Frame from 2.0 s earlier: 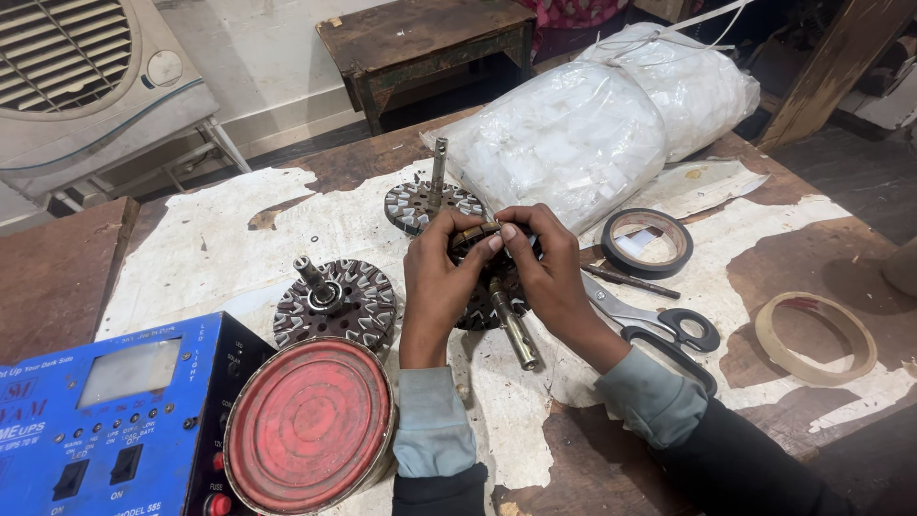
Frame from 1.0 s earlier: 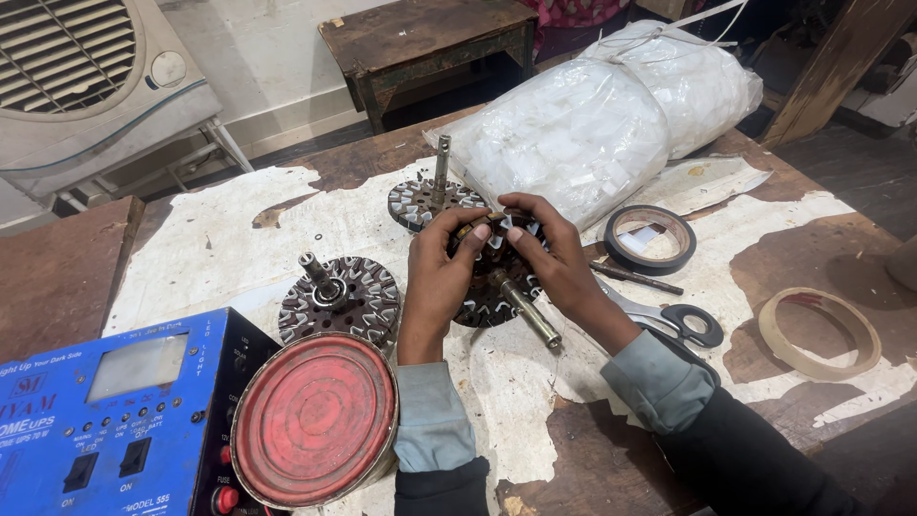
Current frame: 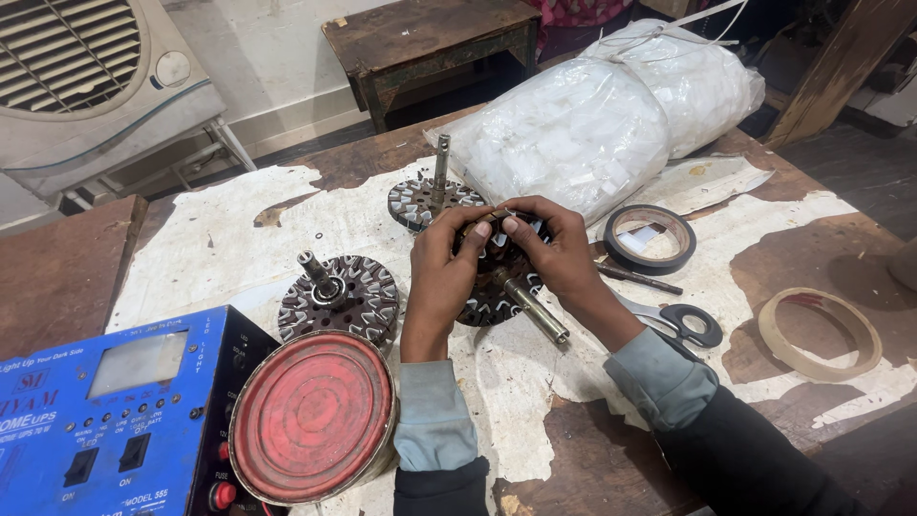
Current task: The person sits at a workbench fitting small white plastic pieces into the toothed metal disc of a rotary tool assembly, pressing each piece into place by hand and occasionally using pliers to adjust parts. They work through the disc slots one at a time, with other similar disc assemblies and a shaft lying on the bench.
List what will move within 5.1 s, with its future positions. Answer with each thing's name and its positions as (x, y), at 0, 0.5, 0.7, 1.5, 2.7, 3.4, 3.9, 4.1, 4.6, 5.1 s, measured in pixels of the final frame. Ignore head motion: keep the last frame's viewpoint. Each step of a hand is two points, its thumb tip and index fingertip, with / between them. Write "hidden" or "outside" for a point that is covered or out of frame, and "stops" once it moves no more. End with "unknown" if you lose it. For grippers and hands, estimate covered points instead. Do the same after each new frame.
slotted metal disc with shaft: (496, 269) (503, 276) (512, 280) (548, 280) (539, 279) (535, 279) (534, 280) stops
small white plastic piece: (502, 219) (516, 217) (528, 223) (536, 228) (524, 221) (521, 219) stops
left hand: (486, 224)/(489, 209) (496, 232)/(500, 220) (504, 226)/(516, 219) (536, 233)/(534, 222) (526, 230)/(515, 230) (518, 224)/(517, 223) (526, 229)/(506, 234) (530, 221)/(495, 201) (532, 210)/(514, 217) (505, 213)/(512, 214)
right hand: (505, 224)/(500, 212) (523, 220)/(511, 202) (539, 228)/(512, 215) (557, 223)/(517, 201) (528, 217)/(497, 210) (536, 199)/(511, 211) stops

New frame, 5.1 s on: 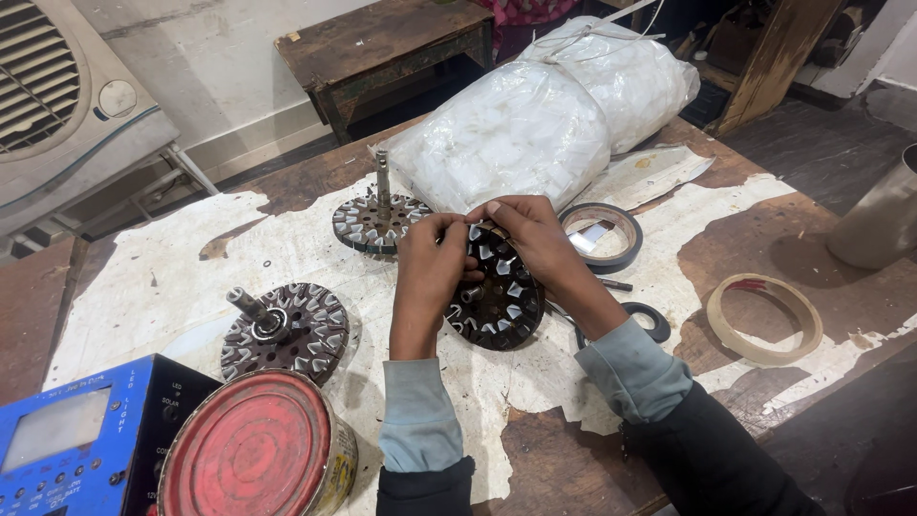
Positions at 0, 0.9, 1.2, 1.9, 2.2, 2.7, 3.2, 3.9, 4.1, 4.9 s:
slotted metal disc with shaft: (491, 288) (489, 285) (487, 282) (489, 284) (483, 285) (489, 279) (486, 278) (489, 280) (496, 281) (521, 280)
small white plastic piece: (474, 231) (473, 225) (471, 222) (478, 224) (476, 222) (470, 219) (466, 213) (467, 217) (470, 217) hidden
left hand: (460, 222)/(470, 221) (464, 229)/(470, 220) (453, 224)/(471, 215) (459, 219)/(478, 215) (473, 218)/(477, 217) (467, 224)/(468, 213) (471, 216)/(462, 214) (481, 211)/(458, 219) (480, 220)/(461, 220) (501, 223)/(519, 207)
right hand: (491, 204)/(470, 223) (503, 206)/(494, 215) (494, 220)/(484, 218) (486, 219)/(487, 216) (483, 227)/(491, 226) (515, 193)/(498, 191) (501, 202)/(490, 201) (503, 206)/(493, 198) (572, 189)/(565, 178) (597, 242)/(601, 231)

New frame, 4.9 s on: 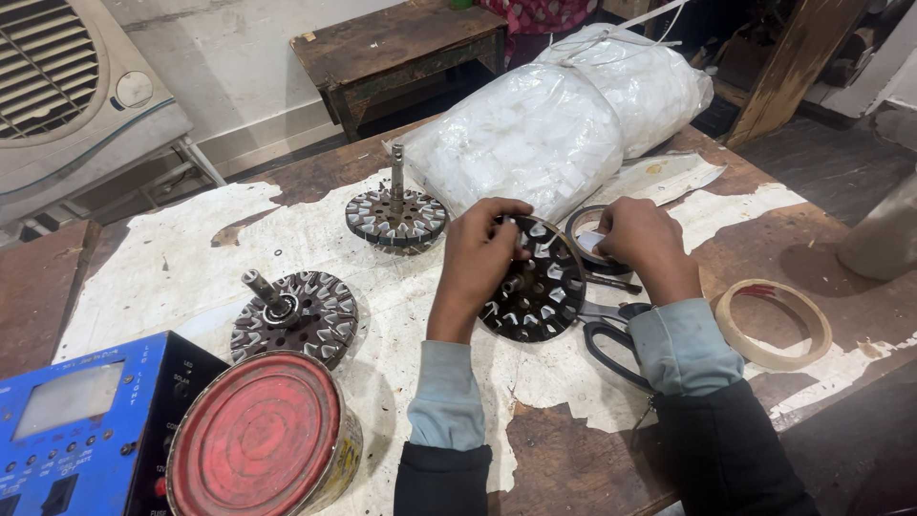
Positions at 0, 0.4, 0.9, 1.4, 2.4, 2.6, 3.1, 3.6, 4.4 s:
small white plastic piece: hidden (604, 186) (514, 189) (503, 179) (513, 170) (523, 173) (513, 172) (516, 170) (565, 169)
left hand: (511, 224)/(528, 209) (488, 223)/(508, 205) (502, 184)/(506, 178) (491, 166)/(493, 161) (504, 165)/(506, 161) (512, 167)/(515, 161) (502, 169)/(507, 163) (508, 167)/(516, 160) (597, 234)/(497, 166)
right hand: (603, 248)/(608, 237) (609, 189)/(610, 183) (526, 184)/(519, 175) (517, 181)/(506, 156) (523, 171)/(517, 158) (534, 170)/(526, 166) (518, 193)/(512, 155) (524, 185)/(526, 173) (569, 154)/(569, 154)

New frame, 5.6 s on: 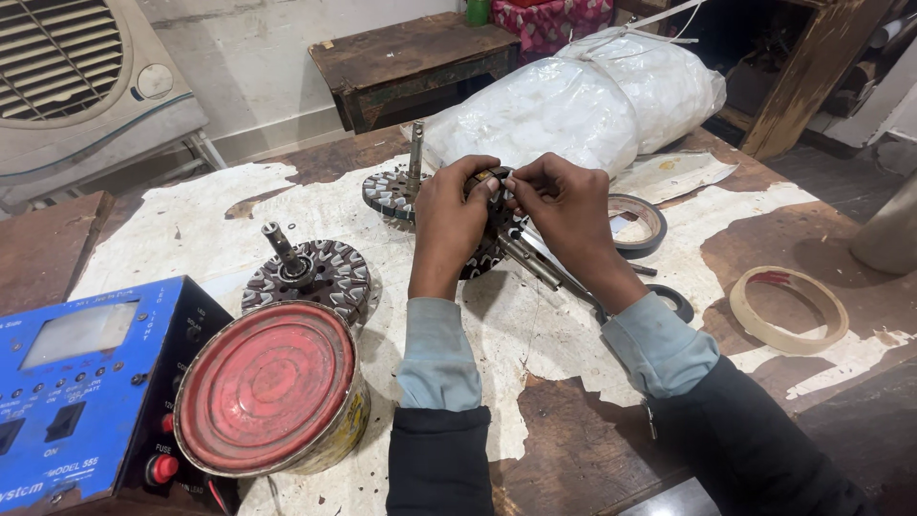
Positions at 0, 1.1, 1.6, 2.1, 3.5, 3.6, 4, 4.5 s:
left hand: (493, 179)/(493, 161) (491, 182)/(495, 164) (490, 187)/(494, 169) (494, 182)/(496, 164) (511, 198)/(491, 174) (510, 195)/(491, 174) (507, 192)/(495, 176) (503, 189)/(485, 176)

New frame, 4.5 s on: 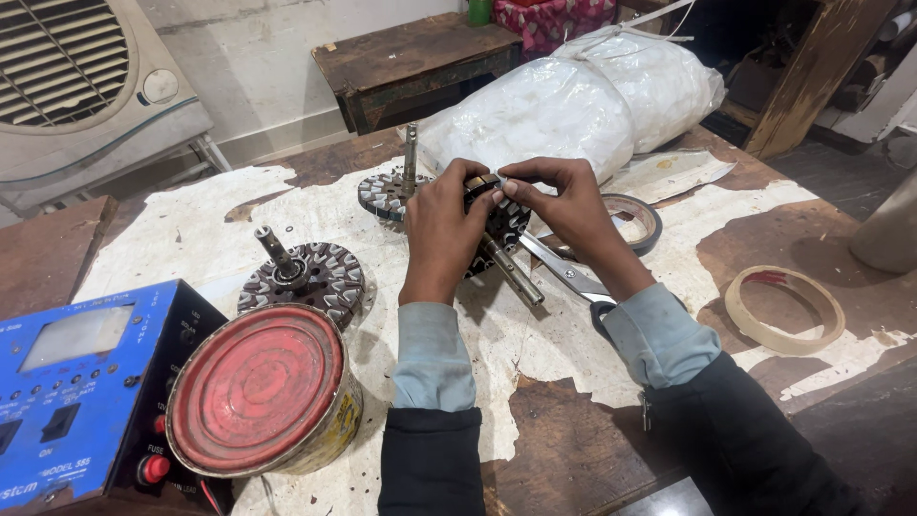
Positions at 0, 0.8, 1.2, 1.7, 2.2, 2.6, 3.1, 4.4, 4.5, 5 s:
small white plastic piece: hidden hidden hidden hidden hidden hidden hidden (508, 165) (511, 164) (615, 205)
left hand: (500, 189)/(482, 177) (499, 193)/(484, 190) (499, 190)/(485, 191) (481, 188)/(467, 180) (480, 179)/(473, 170) (469, 170)/(461, 172) (470, 171)/(467, 174) (489, 168)/(494, 158) (488, 168)/(494, 158) (488, 166)/(484, 158)
right hand: (508, 189)/(502, 176) (509, 189)/(504, 180) (507, 187)/(504, 184) (528, 184)/(519, 161) (615, 229)/(626, 212) (607, 228)/(617, 217) (606, 207)/(614, 202) (513, 175)/(517, 152) (514, 178)/(517, 157) (617, 206)/(637, 194)

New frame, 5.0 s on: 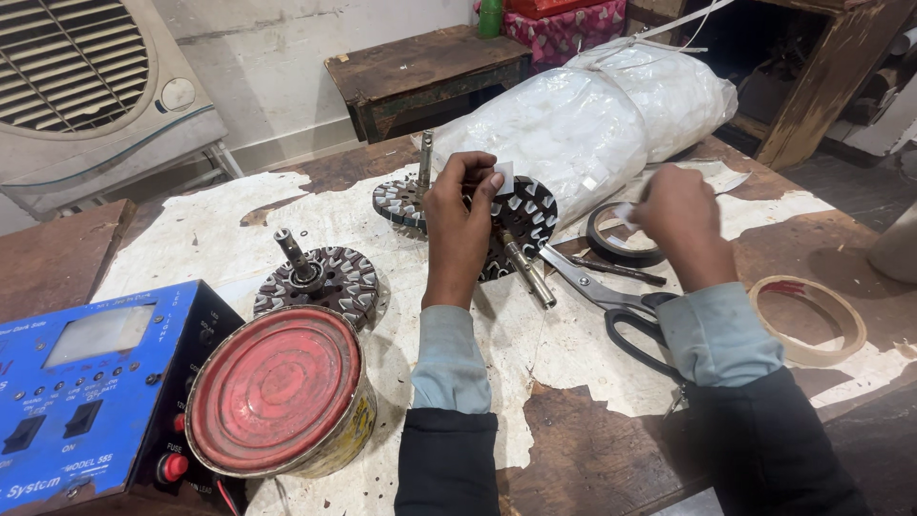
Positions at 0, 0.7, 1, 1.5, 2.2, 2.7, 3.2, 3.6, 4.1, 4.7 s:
small white plastic piece: (503, 178) (509, 177) (512, 169) (522, 168) (510, 163) (514, 170) (521, 173) (533, 166) (536, 166) (524, 170)
small white plastic piece: (626, 215) (645, 238) (645, 238) (645, 238) hidden hidden hidden hidden hidden hidden
left hand: (501, 174)/(497, 166) (505, 172)/(504, 168) (508, 170)/(502, 161) (515, 170)/(518, 155) (508, 168)/(511, 156) (515, 172)/(519, 161) (515, 169)/(524, 166) (527, 170)/(529, 156) (530, 171)/(529, 154) (524, 172)/(516, 162)
right hand: (628, 216)/(648, 204) (522, 186)/(517, 178) (522, 182)/(518, 164) (532, 173)/(526, 156) (524, 194)/(516, 162) (531, 192)/(520, 164) (531, 187)/(531, 170) (534, 176)/(538, 161) (535, 177)/(538, 158) (530, 188)/(523, 149)

